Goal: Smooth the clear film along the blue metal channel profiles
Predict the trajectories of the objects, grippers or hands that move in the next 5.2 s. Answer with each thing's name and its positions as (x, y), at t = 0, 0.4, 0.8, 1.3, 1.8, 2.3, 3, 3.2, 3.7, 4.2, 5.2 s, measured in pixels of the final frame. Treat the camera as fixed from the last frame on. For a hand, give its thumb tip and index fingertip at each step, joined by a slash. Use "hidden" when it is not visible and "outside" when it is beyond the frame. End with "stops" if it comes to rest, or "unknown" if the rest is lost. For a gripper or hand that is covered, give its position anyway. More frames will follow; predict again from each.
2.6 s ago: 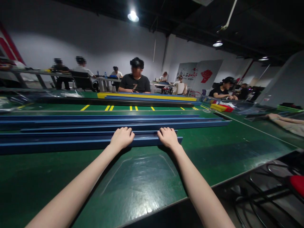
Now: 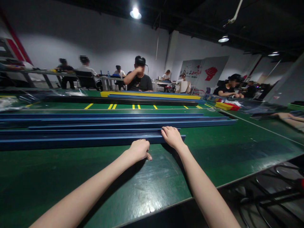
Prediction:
clear plastic film strip: (97, 162) (97, 162) (96, 161) (96, 146) (95, 140) (96, 136) stops
left hand: (151, 160)/(147, 152) (152, 159)/(148, 155) (152, 157)/(149, 151) (149, 132)/(146, 133) (146, 129)/(146, 126) (144, 133)/(149, 129) (147, 134)/(148, 131) (147, 135)/(148, 131) (143, 132)/(141, 131) (146, 134)/(146, 128) (140, 129)/(137, 132)
right hand: (162, 130)/(162, 130) (162, 130)/(161, 130) (162, 130)/(161, 130) (158, 129)/(158, 130) (159, 129)/(158, 130) (171, 127)/(168, 124) (159, 131)/(158, 128) (160, 131)/(158, 128) (168, 126)/(169, 131) (159, 131)/(161, 133) (168, 126)/(169, 131)

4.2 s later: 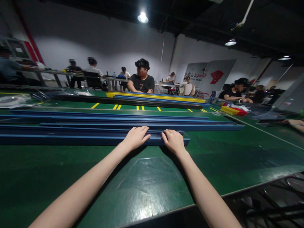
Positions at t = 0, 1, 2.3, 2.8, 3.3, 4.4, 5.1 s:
left hand: (150, 136)/(149, 130) (144, 130)/(141, 133) (142, 129)/(140, 131) (153, 138)/(154, 134) (151, 133)/(147, 137) (156, 139)/(155, 134) (151, 132)/(144, 134)
right hand: (162, 133)/(164, 136) (172, 128)/(173, 134) (172, 134)/(171, 135) (168, 135)/(166, 136) (169, 135)/(167, 134) stops

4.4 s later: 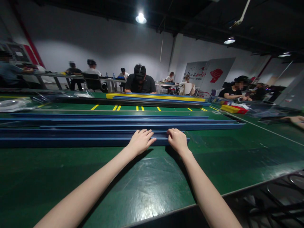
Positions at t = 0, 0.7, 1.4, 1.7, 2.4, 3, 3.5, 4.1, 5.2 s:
left hand: (155, 140)/(154, 134) (150, 132)/(144, 134) (149, 130)/(142, 134) (150, 133)/(144, 134) (147, 130)/(141, 134) (154, 137)/(152, 134) (149, 132)/(143, 134) (152, 134)/(146, 136) (150, 131)/(144, 135)

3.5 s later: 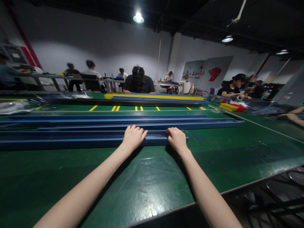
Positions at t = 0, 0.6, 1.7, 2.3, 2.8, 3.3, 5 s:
blue metal channel profile: (95, 141) (95, 141) (95, 141) (95, 141) (95, 141) (95, 140) (103, 144)
clear plastic film strip: (99, 137) (99, 138) (99, 138) (99, 138) (99, 138) (99, 136) (106, 140)
left hand: (147, 131)/(142, 134) (151, 133)/(145, 136) (148, 131)/(143, 135) (154, 137)/(152, 134) (150, 132)/(145, 135) (154, 138)/(150, 136) (165, 146)/(166, 140)
right hand: (170, 134)/(167, 133) (170, 134)/(167, 134) (170, 134)/(167, 134) (170, 134)/(167, 134) (170, 134)/(166, 134) (177, 130)/(172, 129) (190, 132)/(187, 138)

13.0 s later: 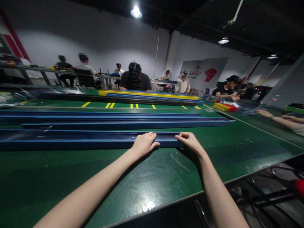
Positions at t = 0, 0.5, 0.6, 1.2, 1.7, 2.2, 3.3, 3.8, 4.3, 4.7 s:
right hand: (175, 136)/(180, 142) (174, 133)/(177, 141) (173, 133)/(176, 141) (176, 133)/(178, 140) (178, 132)/(178, 139) (177, 132)/(179, 139) (183, 128)/(178, 138) (182, 129)/(179, 137) (178, 131)/(178, 138) (163, 142)/(168, 143)

